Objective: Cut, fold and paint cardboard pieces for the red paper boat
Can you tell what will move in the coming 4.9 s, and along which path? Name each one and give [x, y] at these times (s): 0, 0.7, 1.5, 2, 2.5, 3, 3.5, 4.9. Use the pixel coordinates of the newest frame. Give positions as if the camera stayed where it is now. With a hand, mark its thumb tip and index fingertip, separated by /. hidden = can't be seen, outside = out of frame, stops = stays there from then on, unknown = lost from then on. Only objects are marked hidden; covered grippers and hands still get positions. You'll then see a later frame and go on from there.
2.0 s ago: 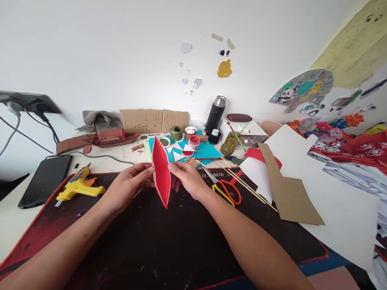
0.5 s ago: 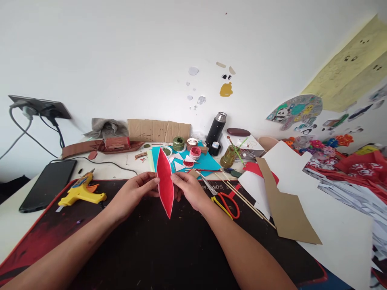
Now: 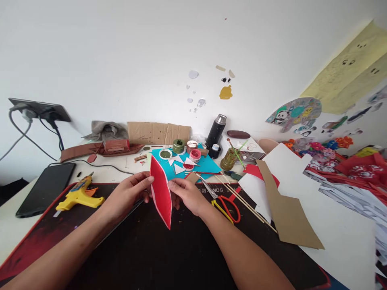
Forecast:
red paper boat: [161, 192] [152, 171] [158, 171] [153, 175] [155, 174] [155, 184] [134, 163] [133, 167]
left hand: [158, 175]/[157, 179] [148, 167]/[145, 166] [146, 165]/[145, 164] [141, 165]/[142, 162] [144, 167]/[139, 154] [157, 192]/[156, 170] [138, 169]/[136, 157] [169, 218]/[156, 232]
right hand: [167, 180]/[167, 191] [171, 175]/[168, 175] [170, 178]/[170, 171] [172, 177]/[174, 179] [176, 172]/[174, 171] [167, 184]/[166, 174] [178, 169]/[176, 167] [169, 178]/[172, 193]

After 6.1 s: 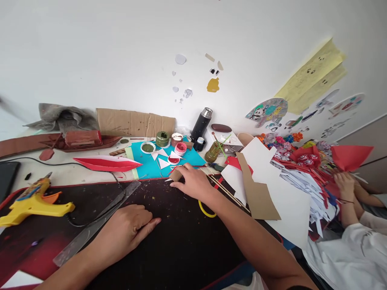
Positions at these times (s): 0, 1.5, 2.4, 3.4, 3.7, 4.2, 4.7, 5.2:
clear plastic ruler: [100, 222] [100, 222] [99, 224] [159, 186] [165, 181] [203, 165] [202, 169] [196, 172]
right hand: [171, 184]/[175, 171] [162, 174]/[161, 177] [133, 195]/[129, 186] [179, 199]/[183, 200] [176, 203]/[184, 210] [205, 190]/[204, 201] [204, 193]/[205, 204] [202, 198]/[203, 208]

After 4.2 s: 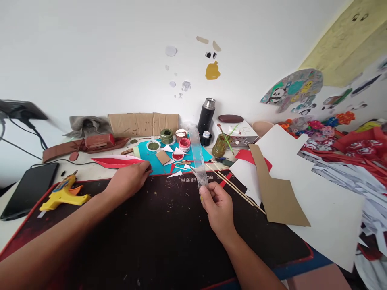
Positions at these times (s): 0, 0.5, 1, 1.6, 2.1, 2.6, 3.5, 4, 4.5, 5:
clear plastic ruler: [198, 160] [199, 164] [192, 166] [192, 166] [190, 167] [191, 168] [187, 169] [140, 165] [105, 184] [142, 168]
small red and white paper scrap: [176, 174] [176, 174] hidden hidden hidden hidden [172, 188] hidden hidden hidden
left hand: [151, 171]/[149, 173] [175, 174]/[175, 174] [177, 171]/[176, 172] [177, 169]/[176, 171] [176, 168]/[178, 169] unknown
right hand: [201, 186]/[204, 199] [200, 190]/[202, 201] [197, 195]/[198, 205] [196, 194]/[198, 205] [195, 194]/[197, 206] [195, 193]/[197, 204] [192, 187]/[198, 201] [162, 185]/[174, 197] [135, 199]/[148, 210] [160, 184]/[171, 195]

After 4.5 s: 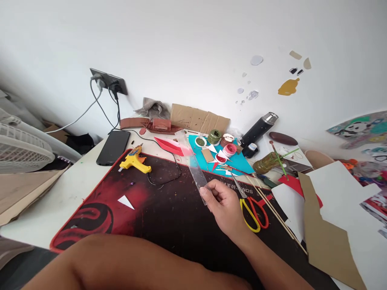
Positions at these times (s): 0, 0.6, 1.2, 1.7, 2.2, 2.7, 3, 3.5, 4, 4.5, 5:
clear plastic ruler: [195, 168] [213, 164] [214, 161] [225, 156] [218, 167] [211, 156] [193, 158] [202, 181] [213, 179] stops
tiny purple scrap: [133, 184] [133, 184] [195, 224] hidden hidden hidden hidden hidden hidden hidden hidden
left hand: outside [129, 183]/[127, 182] [187, 217]/[187, 225] unknown
right hand: [200, 187]/[206, 200] [216, 181]/[218, 193] [218, 180]/[218, 192] [233, 182]/[234, 193] [225, 188]/[226, 198] [215, 171]/[216, 182] [197, 178]/[201, 186] [203, 176]/[205, 186] [217, 169]/[214, 181] stops

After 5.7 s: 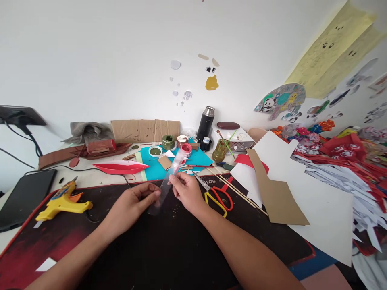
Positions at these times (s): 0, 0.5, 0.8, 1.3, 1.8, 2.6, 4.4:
clear plastic ruler: [169, 181] [171, 179] [166, 182] [162, 188] [160, 194] [158, 201] [159, 197]
left hand: [165, 191]/[160, 200] [157, 184]/[151, 197] [152, 180]/[147, 190] [164, 194]/[158, 203] [163, 189]/[157, 195] [159, 194]/[155, 198] [154, 185]/[153, 180]
right hand: [168, 174]/[170, 186] [171, 171]/[168, 182] [171, 171]/[168, 183] [163, 179]/[164, 189] [160, 194]/[168, 201] [159, 199]/[167, 206] [159, 194]/[166, 201]

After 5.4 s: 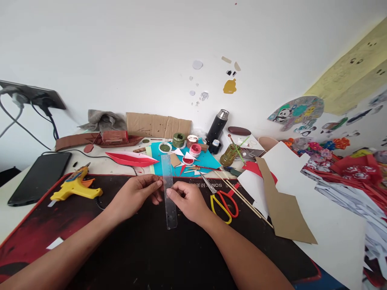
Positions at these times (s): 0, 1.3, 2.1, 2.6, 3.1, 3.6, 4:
clear plastic ruler: [169, 192] [156, 167] [166, 170] [166, 171] [167, 170] [165, 171] [159, 171]
left hand: [171, 184]/[164, 191] [156, 170]/[152, 176] [152, 166]/[149, 171] [153, 165]/[149, 170] [154, 166]/[151, 171] [164, 178]/[160, 174] [162, 174]/[159, 176]
right hand: [167, 191]/[173, 199] [189, 168]/[183, 181] [195, 163]/[196, 179] [192, 165]/[194, 180] [191, 166]/[193, 180] [188, 167]/[186, 178] [179, 175]/[173, 184]

